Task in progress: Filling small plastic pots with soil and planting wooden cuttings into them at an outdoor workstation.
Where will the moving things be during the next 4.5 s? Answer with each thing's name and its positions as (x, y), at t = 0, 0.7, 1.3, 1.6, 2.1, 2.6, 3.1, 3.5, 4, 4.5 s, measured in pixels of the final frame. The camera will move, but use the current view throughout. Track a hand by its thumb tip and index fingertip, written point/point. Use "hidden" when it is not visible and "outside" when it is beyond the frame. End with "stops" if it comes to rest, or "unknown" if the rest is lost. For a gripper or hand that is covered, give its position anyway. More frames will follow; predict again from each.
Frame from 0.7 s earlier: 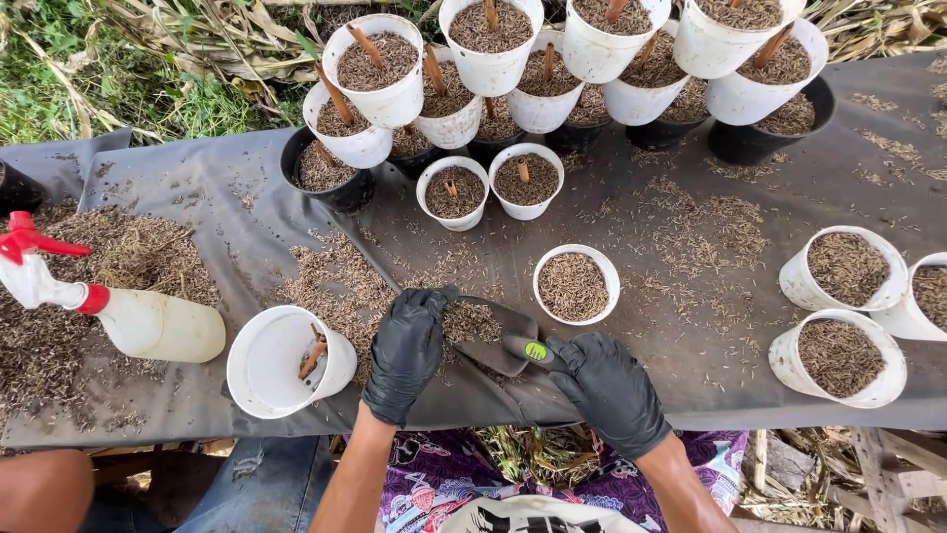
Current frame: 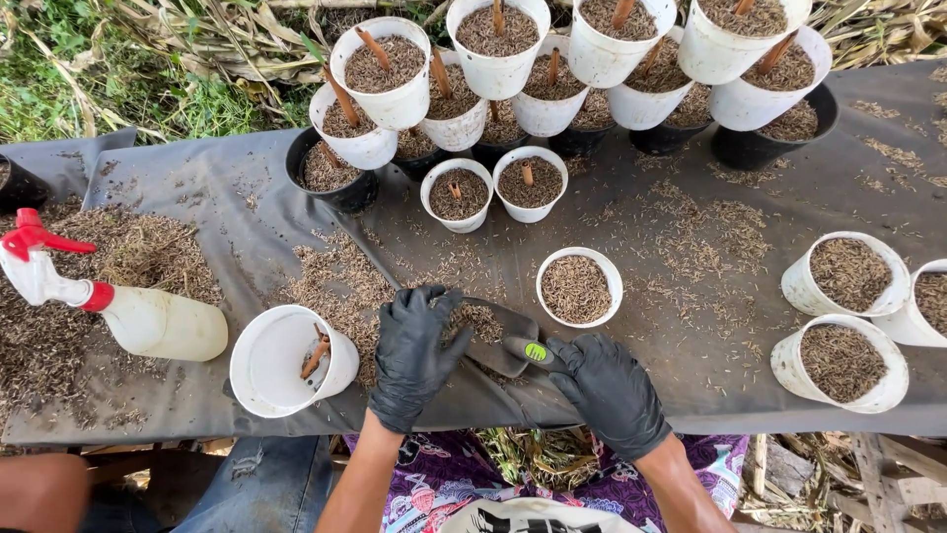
black garden trowel with green-accented handle: (516, 343) (526, 342) (481, 327) (479, 326) (483, 327) (494, 333) (509, 338) (610, 309) (682, 299) (672, 296)
left hand: (473, 324)/(455, 291) (411, 321)/(394, 290) (396, 334)/(388, 301) (395, 321)/(392, 280) (409, 323)/(401, 274) (415, 315)/(403, 261) (427, 323)/(417, 266) (449, 340)/(453, 317) (605, 315)/(562, 231) (579, 310)/(562, 233)
right hand: (552, 376)/(547, 334) (572, 376)/(548, 340) (510, 366)/(517, 344) (506, 367)/(501, 325) (521, 373)/(514, 332) (537, 381)/(529, 337) (546, 389)/(546, 340) (669, 368)/(672, 319) (711, 363)/(733, 322) (697, 354)/(715, 313)

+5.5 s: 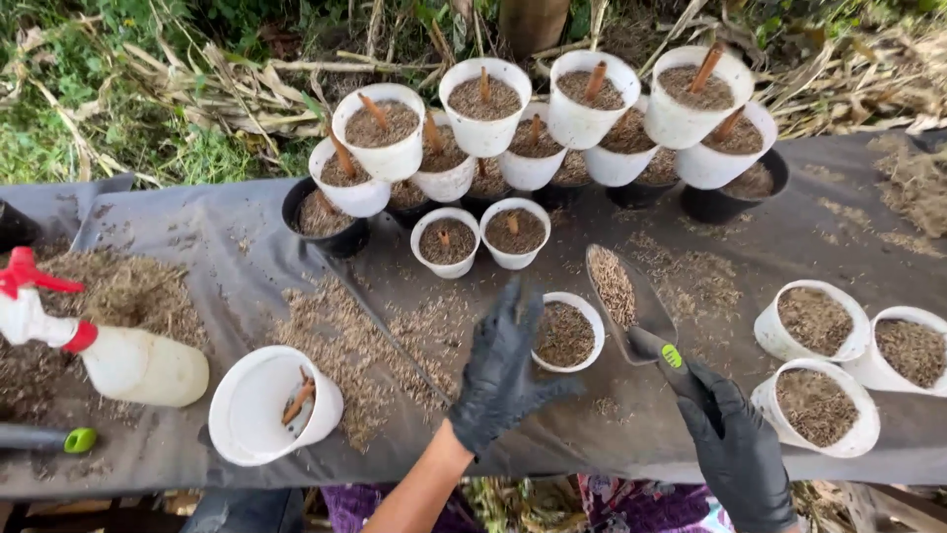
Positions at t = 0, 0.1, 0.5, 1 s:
black garden trowel with green-accented handle: (654, 341) (629, 353) (473, 376) (460, 368)
left hand: (580, 384)/(533, 293) (537, 391)/(487, 306) (313, 468)/(314, 443) (343, 416)/(322, 399)
right hand: (679, 406)/(691, 365) (665, 416)/(672, 375) (525, 425)/(501, 391) (518, 427)/(512, 388)

